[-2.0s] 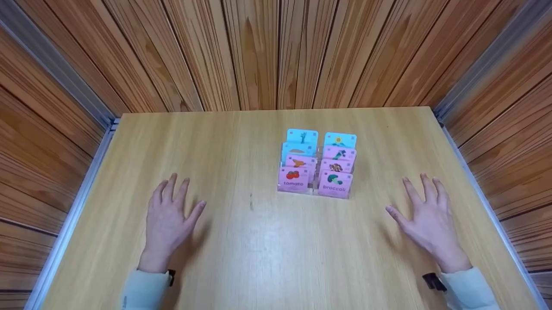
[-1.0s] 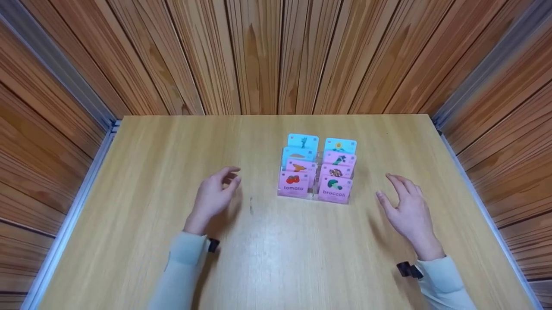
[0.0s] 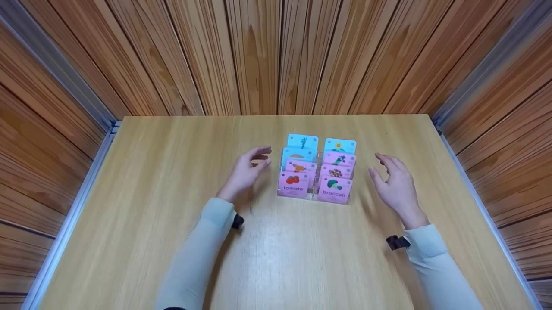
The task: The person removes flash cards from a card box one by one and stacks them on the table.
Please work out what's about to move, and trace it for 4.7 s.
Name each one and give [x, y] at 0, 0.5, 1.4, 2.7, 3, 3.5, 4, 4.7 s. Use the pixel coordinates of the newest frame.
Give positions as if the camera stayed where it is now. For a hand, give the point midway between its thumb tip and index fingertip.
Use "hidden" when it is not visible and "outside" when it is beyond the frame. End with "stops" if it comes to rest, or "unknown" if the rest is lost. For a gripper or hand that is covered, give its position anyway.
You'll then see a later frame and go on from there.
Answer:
blue sunflower flash card: [340, 146] [340, 146] [340, 146] [339, 148] [340, 147] [342, 147] [347, 144] [366, 148]
left hand: [274, 153] [283, 148] stops
right hand: [378, 162] [373, 152] [370, 143] [360, 147] [362, 146] [364, 144] [373, 141] [391, 145]

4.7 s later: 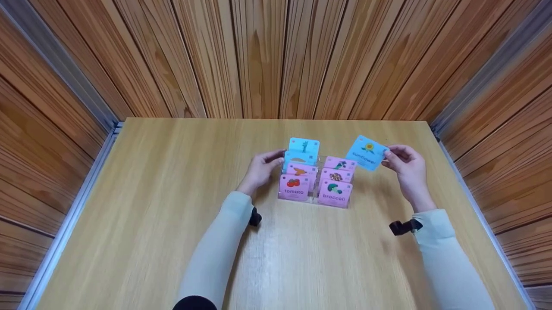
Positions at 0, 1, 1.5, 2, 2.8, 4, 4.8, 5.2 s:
blue sunflower flash card: [367, 153] [380, 180] [378, 196] [375, 209] [377, 217] stops
right hand: [391, 150] [404, 173] [400, 187] [395, 199] [397, 209] [392, 192] [383, 177] [376, 171]

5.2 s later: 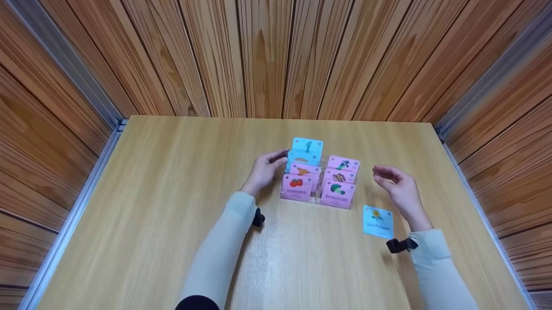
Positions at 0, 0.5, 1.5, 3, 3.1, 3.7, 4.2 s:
right hand: [380, 172] [372, 167] [363, 163] [362, 165] [362, 165] [369, 160] [375, 161]

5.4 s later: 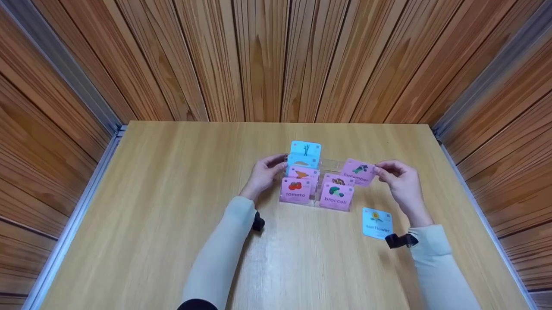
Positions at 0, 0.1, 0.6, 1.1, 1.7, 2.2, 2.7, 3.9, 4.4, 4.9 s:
pink cucumber flash card: [358, 172] [360, 173] [370, 179] [376, 187] [379, 196] [379, 205] [381, 212] [379, 224] stops
right hand: [381, 167] [383, 168] [394, 174] [400, 181] [402, 190] [401, 199] [402, 204] [396, 211] stops

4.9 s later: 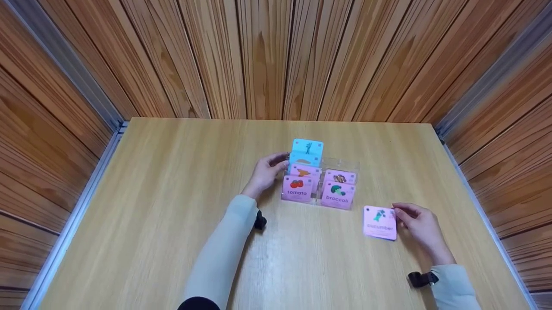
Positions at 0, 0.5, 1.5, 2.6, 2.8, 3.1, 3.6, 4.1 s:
right hand: [399, 208] [399, 208] [397, 203] [383, 192] [381, 188] [375, 185] [367, 182] [362, 179]

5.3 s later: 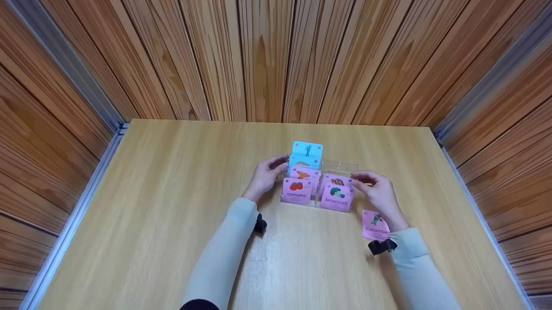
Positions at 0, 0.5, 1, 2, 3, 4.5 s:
pink mushroom flash card: [337, 182] [337, 182] [338, 182] [346, 178] [351, 175] [370, 190]
right hand: [356, 179] [354, 182] [355, 181] [367, 173] [373, 169] [394, 183]

